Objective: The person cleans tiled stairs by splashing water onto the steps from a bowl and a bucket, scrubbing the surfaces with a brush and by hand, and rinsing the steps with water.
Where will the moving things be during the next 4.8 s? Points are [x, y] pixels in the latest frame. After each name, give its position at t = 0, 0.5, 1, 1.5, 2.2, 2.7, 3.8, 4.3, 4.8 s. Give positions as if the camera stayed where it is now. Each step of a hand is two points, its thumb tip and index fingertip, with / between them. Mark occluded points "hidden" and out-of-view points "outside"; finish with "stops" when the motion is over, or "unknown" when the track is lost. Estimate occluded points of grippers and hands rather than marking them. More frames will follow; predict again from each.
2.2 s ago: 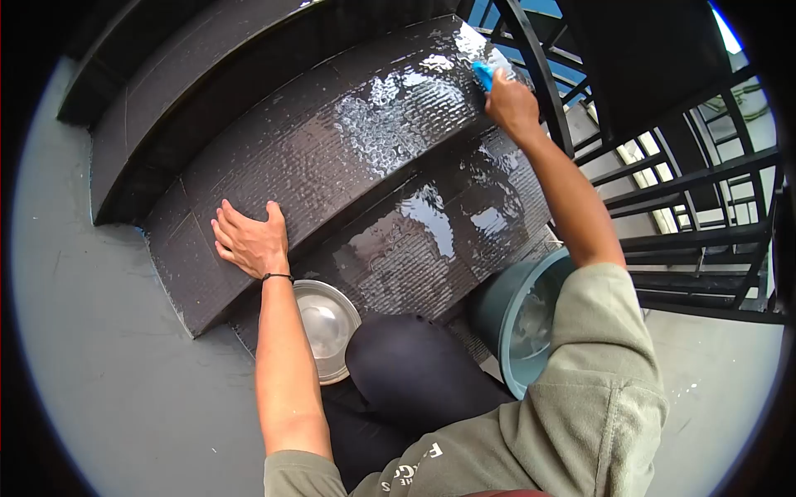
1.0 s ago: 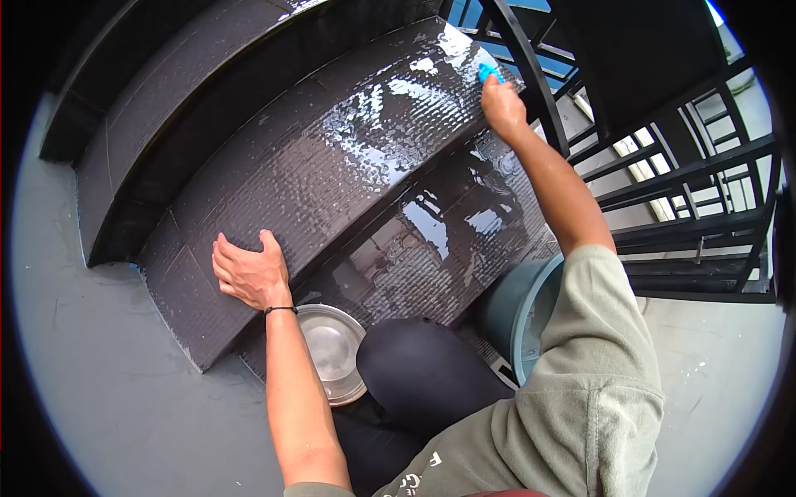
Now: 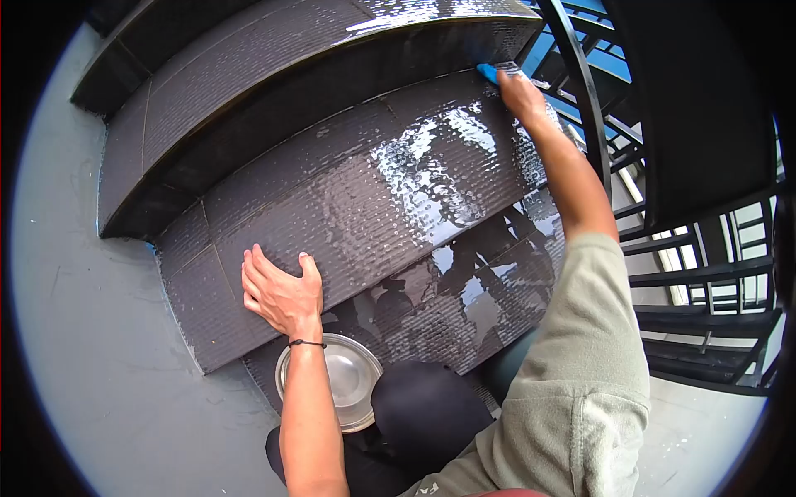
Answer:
blue scrub brush: [491, 75] [387, 122] [534, 79] [517, 70] [571, 150] [566, 169] [559, 147] [564, 140] [565, 145]
left hand: [299, 259]/[255, 248] [299, 256]/[255, 246] [297, 255]/[254, 244] [296, 253]/[254, 245] [300, 252]/[260, 247] [299, 253]/[260, 250] [564, 166]/[540, 138] [571, 123]/[555, 117] [561, 123]/[557, 119]
right hand: [509, 83]/[508, 82] [414, 128]/[412, 123] [545, 84]/[547, 85] [528, 79]/[529, 80] [570, 162]/[572, 163] [561, 190]/[570, 189] [507, 254]/[535, 258] unknown

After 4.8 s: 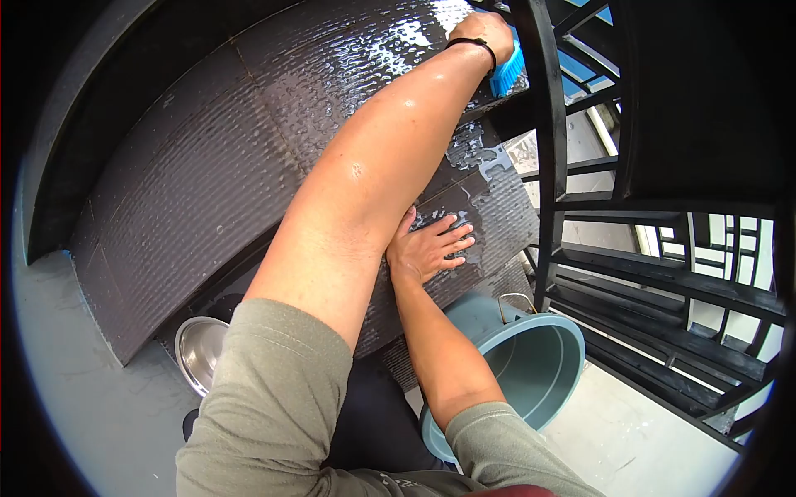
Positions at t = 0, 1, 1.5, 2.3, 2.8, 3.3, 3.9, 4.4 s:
blue scrub brush: [506, 70] [510, 66] [509, 84] [505, 88] [504, 54] [497, 63] [486, 44] [140, 183]
left hand: [499, 40]/[495, 35] [502, 32]/[497, 28] [513, 50]/[507, 47] [506, 50]/[500, 51] [499, 30]/[493, 25] [494, 39]/[485, 33] [476, 10]/[469, 15] [124, 168]/[118, 162]

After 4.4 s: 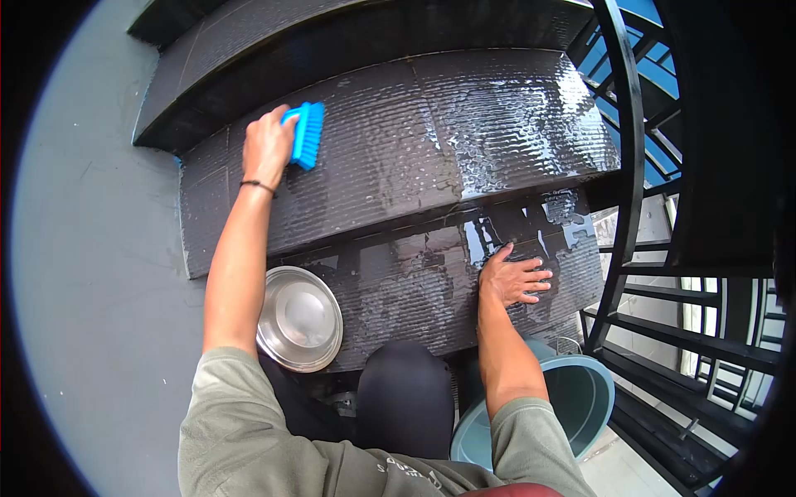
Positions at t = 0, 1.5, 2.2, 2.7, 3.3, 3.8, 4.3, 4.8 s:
blue scrub brush: [305, 134] [285, 309] [284, 310] [282, 316] [281, 324] stops
left hand: [297, 115]/[288, 108] [287, 298]/[276, 291] [280, 296]/[280, 282] [274, 300]/[275, 285] [275, 303]/[275, 288] [276, 298]/[280, 282] stops
right hand: [511, 247]/[542, 262] [301, 293]/[303, 304] [296, 282]/[297, 281] [389, 238]/[367, 233] [301, 297]/[301, 306] [299, 303]/[306, 305] [431, 247]/[409, 238] [302, 296]/[298, 305]

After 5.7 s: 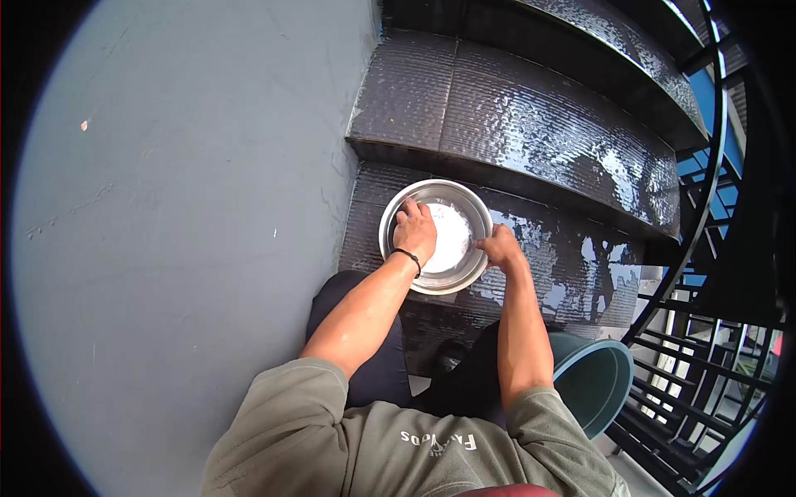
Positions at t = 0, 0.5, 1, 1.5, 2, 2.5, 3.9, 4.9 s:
blue scrub brush: [405, 221] [427, 200] [444, 206] [436, 205] [431, 218] [392, 218] [388, 219] [558, 408]
stainless steel bowl: [435, 236] [522, 238] [508, 94] [656, 121] [662, 225] [481, 262] [463, 261] [463, 261]
left hand: [421, 226]/[415, 207] [418, 183]/[399, 159] [435, 185]/[418, 170] [426, 183]/[421, 176] [450, 193]/[439, 187] [428, 193]/[420, 181] [427, 189]/[419, 179] [424, 262]/[387, 252]
right hand: [476, 243]/[478, 239] [571, 256]/[572, 259] [570, 78]/[575, 98] [687, 97]/[690, 99] [696, 265]/[699, 258] [524, 269]/[518, 255] [667, 215]/[681, 231] [574, 399]/[560, 405]

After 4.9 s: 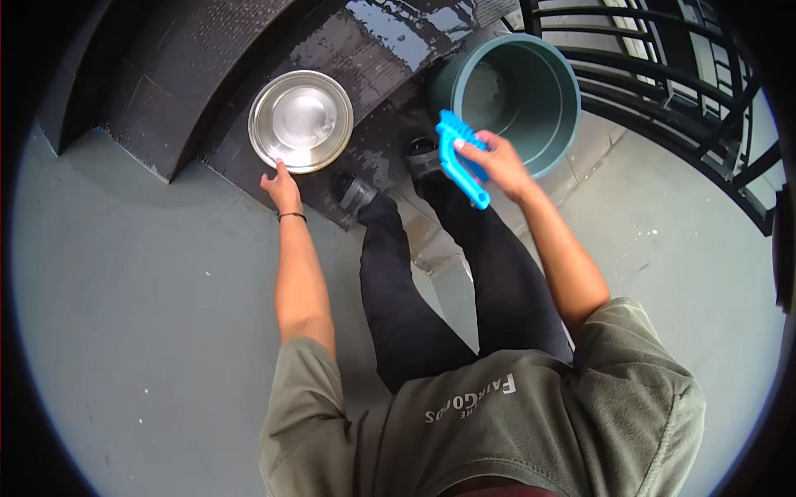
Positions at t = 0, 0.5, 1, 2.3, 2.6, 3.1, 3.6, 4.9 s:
blue scrub brush: [461, 155] [566, 168] [588, 175] [464, 94] [464, 94] [464, 94] hidden hidden
stainless steel bowl: [301, 121] [301, 121] [301, 121] [503, 109] [468, 106] [520, 114] [442, 118] [358, 174]
left hand: [281, 156]/[265, 173] [331, 225]/[318, 228] [373, 229]/[365, 230] [465, 141]/[452, 143] [464, 139]/[451, 143] [465, 138]/[445, 142] [421, 177]/[401, 158] [364, 201]/[353, 198]
right hand: [457, 145]/[463, 150] [568, 179]/[575, 167] [591, 187]/[595, 177] [520, 125]/[534, 98] [497, 117]/[499, 88] [549, 142]/[544, 124] [500, 126]/[482, 101] [502, 92]/[497, 93]

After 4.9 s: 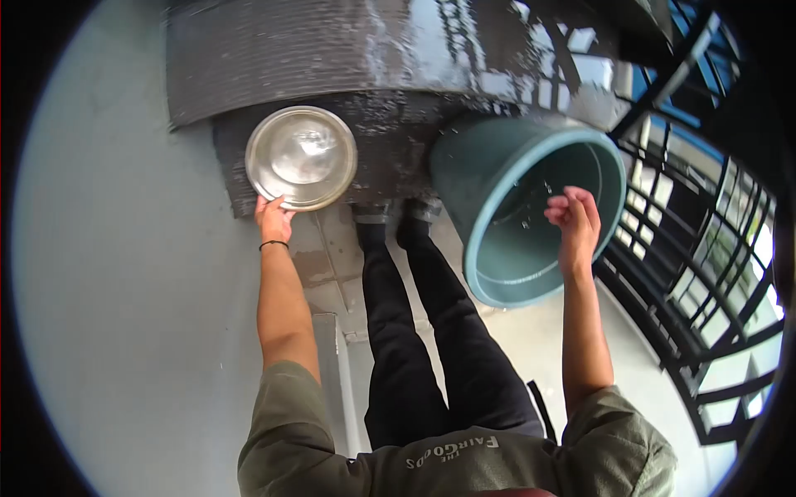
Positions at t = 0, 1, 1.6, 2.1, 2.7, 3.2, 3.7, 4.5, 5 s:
blue scrub brush: hidden [593, 194] [172, 1] [189, 16] outside outside [210, 0] outside [200, 1]
left hand: [284, 197]/[273, 183] [178, 95]/[175, 141] [184, 91]/[162, 139] stops
right hand: [573, 195]/[564, 191] [626, 211]/[594, 152] outside [157, 26]/[160, 15] outside outside [170, 5]/[200, 4] outside [151, 18]/[176, 8]

